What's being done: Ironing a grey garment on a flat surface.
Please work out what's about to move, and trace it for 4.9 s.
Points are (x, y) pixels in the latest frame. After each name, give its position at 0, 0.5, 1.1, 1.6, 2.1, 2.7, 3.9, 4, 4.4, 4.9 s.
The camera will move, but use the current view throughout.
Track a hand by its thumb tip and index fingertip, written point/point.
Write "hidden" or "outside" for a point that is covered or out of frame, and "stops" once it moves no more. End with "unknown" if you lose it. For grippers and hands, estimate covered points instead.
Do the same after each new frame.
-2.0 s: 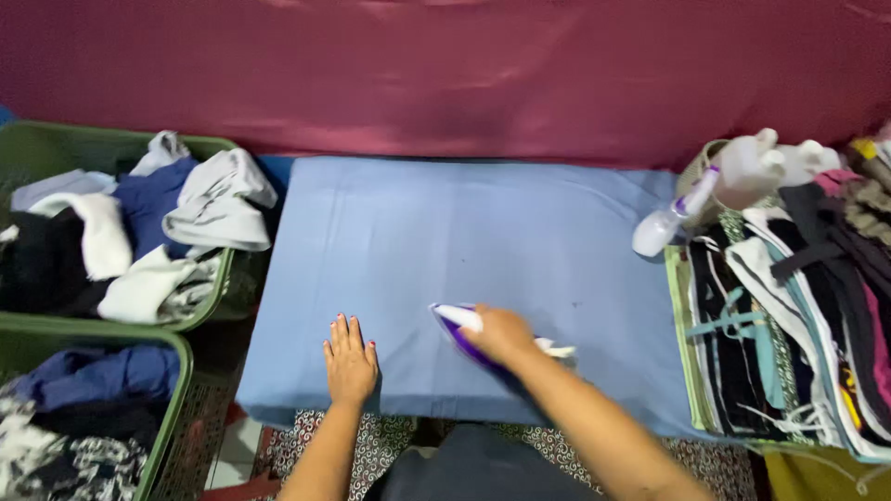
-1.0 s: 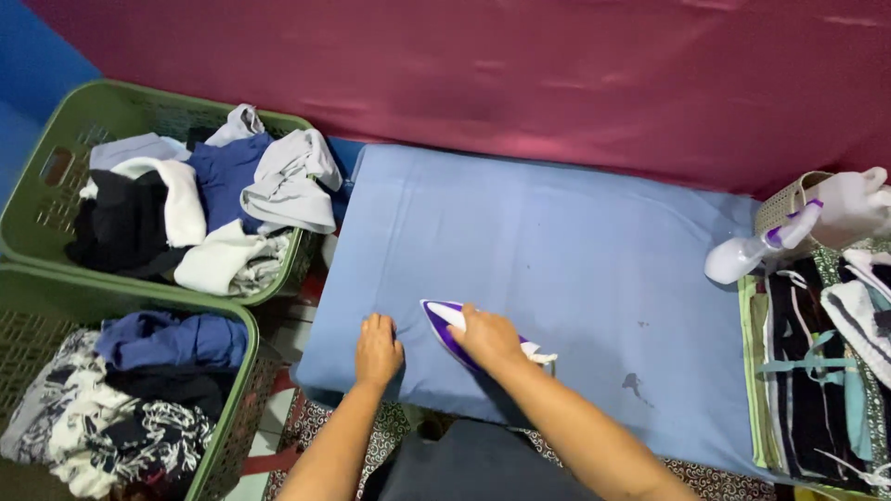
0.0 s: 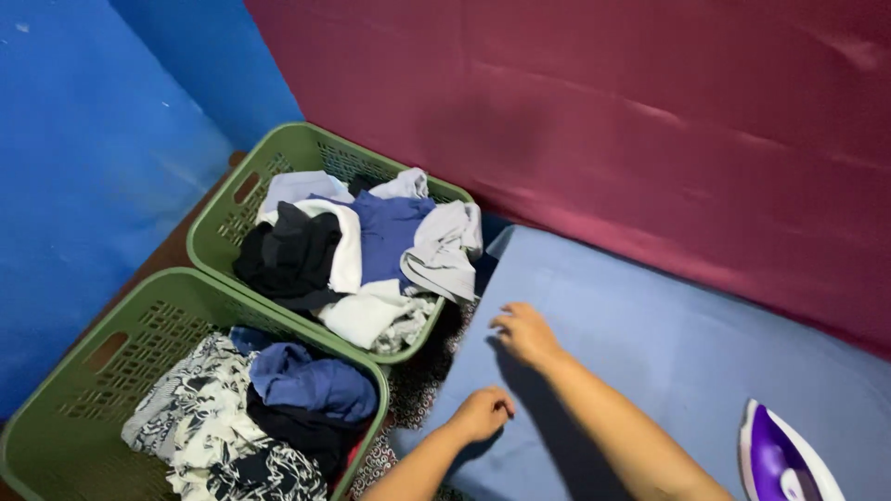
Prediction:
purple and white iron: (787, 462) (787, 462) (787, 462) (787, 462) outside outside stops
light grey garment with red tag: (445, 250) (445, 242) (541, 311) (777, 309) (673, 397) (651, 392) (858, 327) (874, 332) (835, 354) (727, 353)
left hand: (503, 411)/(509, 411) (438, 280)/(429, 279) (563, 280)/(597, 270) (681, 203)/(686, 192) (598, 421)/(593, 415) (619, 382)/(582, 379) outside/(865, 214) outside (852, 332)/(857, 271) (700, 274)/(694, 301)
right hand: (501, 335)/(494, 325) (464, 291)/(455, 276) (532, 294)/(525, 262) outside/(885, 267) (765, 480)/(794, 472) (855, 460)/(890, 476) (879, 471)/(859, 452) (863, 464)/(852, 454) (889, 462)/(872, 444) outside

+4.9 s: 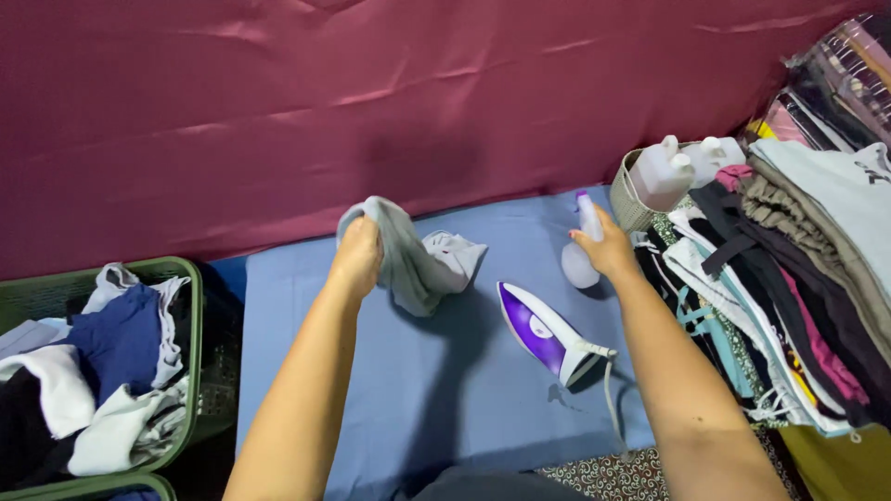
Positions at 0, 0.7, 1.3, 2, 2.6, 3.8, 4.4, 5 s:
light grey garment with red tag: (414, 262) (433, 251) (413, 276) (381, 310) (383, 319) (476, 255) (430, 226) (431, 201)
spray bottle with purple nozzle: (583, 248) (607, 242) stops
left hand: (369, 214)/(389, 234) (407, 230)/(425, 217) (425, 275)/(427, 268) (426, 303)/(410, 288) (397, 281)/(396, 257) (309, 314)/(333, 306) (185, 212)/(202, 211) (215, 233)/(227, 230)
right hand: (570, 235)/(588, 204) (533, 313)/(550, 310) (430, 286)/(420, 265) (357, 361)/(369, 348) (478, 305)/(468, 304) (684, 104)/(670, 98) (672, 80)/(667, 73) (641, 203)/(642, 172)

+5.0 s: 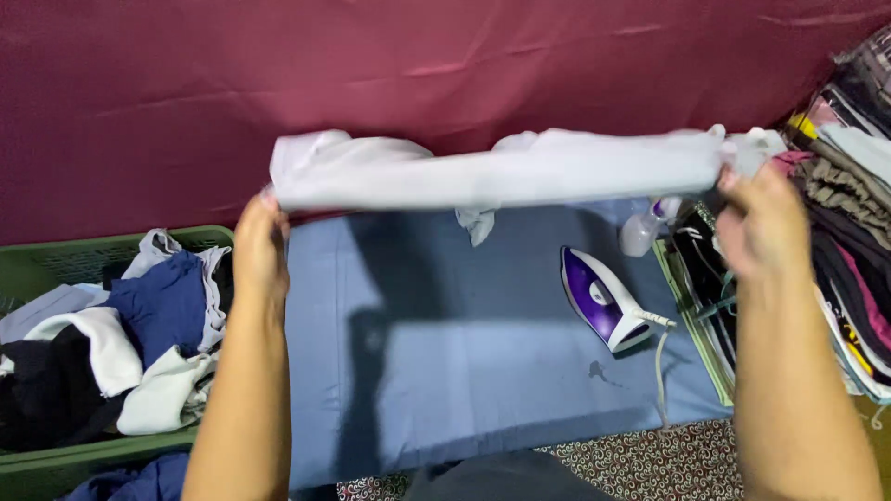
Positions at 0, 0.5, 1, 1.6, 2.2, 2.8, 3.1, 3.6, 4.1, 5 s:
purple and white iron: (603, 298) (603, 298) (608, 296) (549, 299) (515, 301) (514, 302) (513, 300) (515, 305) (502, 309) (480, 305)
light grey garment with red tag: (501, 173) (446, 280) (447, 289) (447, 289) (447, 289) (447, 289) (447, 289) (447, 289) (447, 289) (461, 286)
left hand: (271, 200)/(281, 198) (350, 326)/(341, 331) (479, 378)/(486, 343) (542, 402)/(553, 375) (452, 369)/(426, 347) (450, 370)/(424, 347) (450, 370)/(424, 347) (453, 373)/(427, 351) (380, 340)/(349, 329) (376, 299)/(360, 297)
right hand: (721, 179)/(723, 148) (600, 359)/(611, 342) (621, 291)/(632, 272) (536, 296)/(551, 283) (509, 310)/(516, 290) (509, 314)/(518, 292) (509, 314)/(517, 292) (507, 315)/(515, 297) (494, 316)/(506, 301) (487, 317)/(501, 302)

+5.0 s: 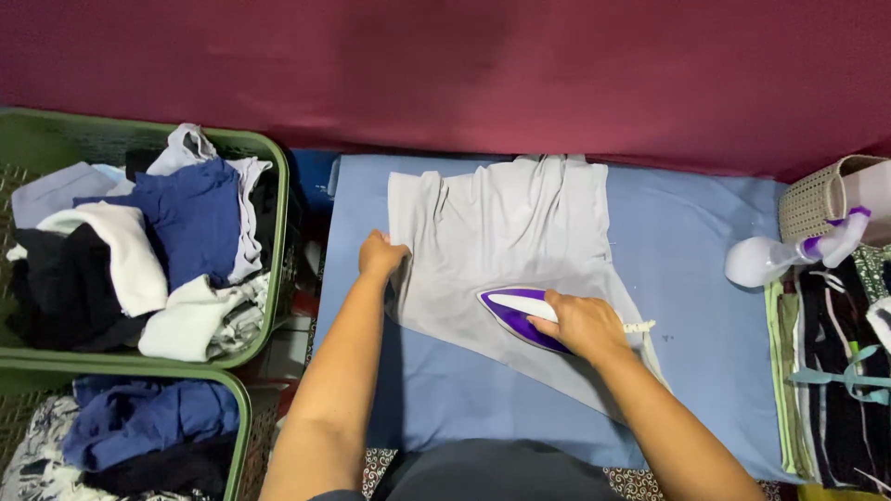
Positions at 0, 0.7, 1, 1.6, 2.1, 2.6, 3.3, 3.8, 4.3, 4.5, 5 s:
purple and white iron: (532, 317) (533, 315) (535, 312) (534, 313) (537, 314) (520, 304) (435, 311) (500, 337) (515, 339) (515, 338) (478, 324)
light grey garment with red tag: (504, 264) (499, 258) (497, 257) (497, 261) (500, 260) (489, 251) (486, 254) (484, 276) (486, 278) (487, 274) (490, 268)
left hand: (405, 250)/(387, 243) (387, 238)/(380, 235) (385, 239)/(379, 234) (387, 241)/(381, 235) (386, 239)/(382, 233) (373, 228)/(370, 219) (368, 283)/(355, 281) (390, 319)/(362, 303) (381, 321)/(364, 311) (380, 320)/(363, 309) (369, 311)/(361, 311)
right hand: (530, 321)/(550, 305) (534, 321)/(552, 306) (535, 318)/(552, 301) (535, 318)/(553, 299) (538, 319)/(556, 304) (519, 310)/(536, 294) (428, 311)/(445, 289) (499, 341)/(518, 317) (511, 342)/(531, 320) (512, 341)/(530, 318) (474, 329)/(495, 309)

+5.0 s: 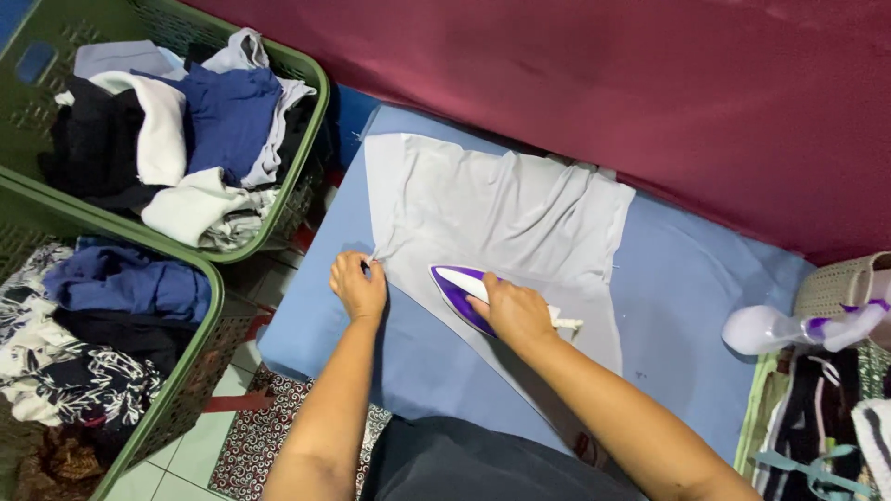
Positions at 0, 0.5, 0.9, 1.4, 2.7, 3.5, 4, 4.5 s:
purple and white iron: (473, 299) (432, 300) (477, 327) (530, 379) (558, 340) (495, 306) (497, 314) (500, 316)
light grey garment with red tag: (501, 250) (496, 249) (486, 256) (489, 279) (486, 286) (495, 256) stops
left hand: (375, 261)/(368, 260) (389, 233)/(376, 233) (397, 227)/(366, 216) (384, 233)/(366, 224) (377, 239)/(376, 216) (375, 253)/(370, 211) (383, 252)/(358, 222) (384, 264)/(361, 227)
right hand: (468, 302)/(493, 290) (424, 305)/(446, 287) (471, 331)/(495, 317) (513, 387)/(536, 361) (546, 330)/(576, 316) (482, 308)/(507, 292) (487, 315)/(513, 301) (489, 316)/(518, 303)

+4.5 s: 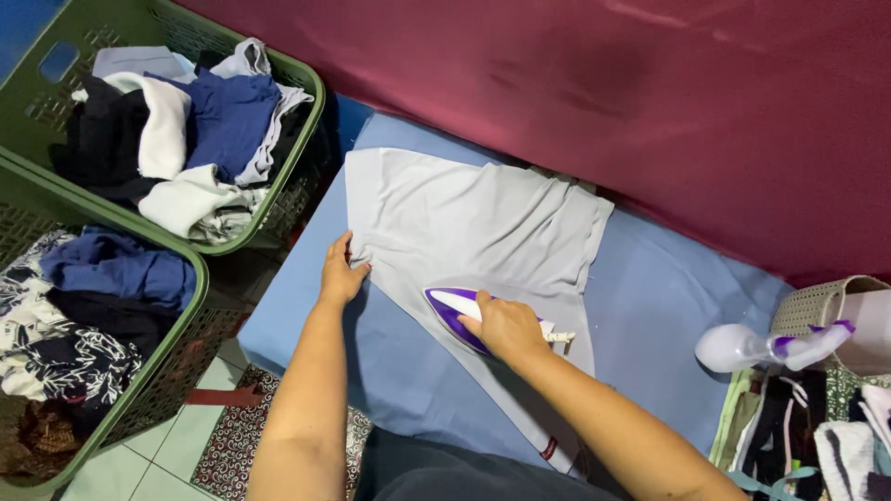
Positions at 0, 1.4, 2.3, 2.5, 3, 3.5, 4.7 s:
purple and white iron: (471, 320) (471, 320) (466, 328) (466, 309) (406, 280) (496, 312) (643, 379)
light grey garment with red tag: (476, 259) (474, 263) (479, 263) (486, 262) (492, 258) (479, 268) (475, 293)
left hand: (369, 268)/(348, 232) (364, 271)/(349, 236) (368, 260)/(350, 243) (360, 259)/(347, 246) (362, 254)/(356, 244) (384, 242)/(358, 226) (360, 231)/(350, 218)
right hand: (459, 319)/(489, 309) (460, 320)/(487, 307) (458, 335)/(479, 314) (455, 306)/(483, 297) (400, 275)/(427, 265) (489, 317)/(510, 305) (645, 359)/(677, 367)

